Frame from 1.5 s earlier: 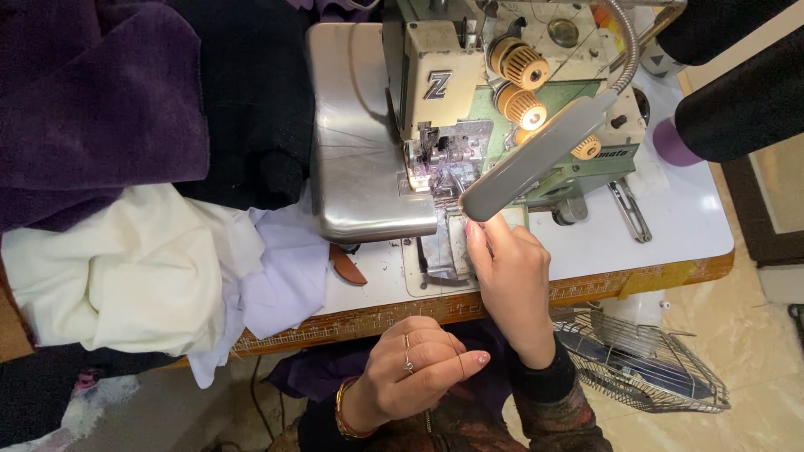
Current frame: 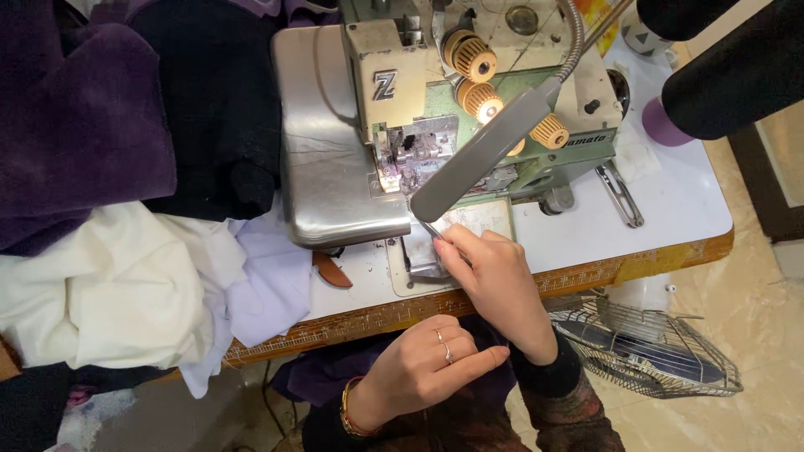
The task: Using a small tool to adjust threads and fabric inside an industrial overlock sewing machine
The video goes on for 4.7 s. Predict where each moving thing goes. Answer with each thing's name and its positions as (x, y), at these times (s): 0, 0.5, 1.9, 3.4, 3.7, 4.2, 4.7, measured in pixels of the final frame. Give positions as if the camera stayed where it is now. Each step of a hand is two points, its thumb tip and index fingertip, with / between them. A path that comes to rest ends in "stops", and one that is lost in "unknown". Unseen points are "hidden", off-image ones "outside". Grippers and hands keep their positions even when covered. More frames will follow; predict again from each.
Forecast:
metal tweezers: (431, 230) (433, 227) (430, 224) (483, 215) (461, 210) (443, 214) (456, 210)
left hand: (486, 352)/(503, 349) (495, 345)/(512, 341) (495, 338)/(514, 336) (493, 357)/(507, 352) stops
right hand: (442, 244)/(455, 259) (443, 242)/(459, 255) (442, 242)/(463, 255) (502, 228)/(496, 223) (475, 215)/(474, 213) (450, 217)/(449, 218) (466, 217)/(470, 229)

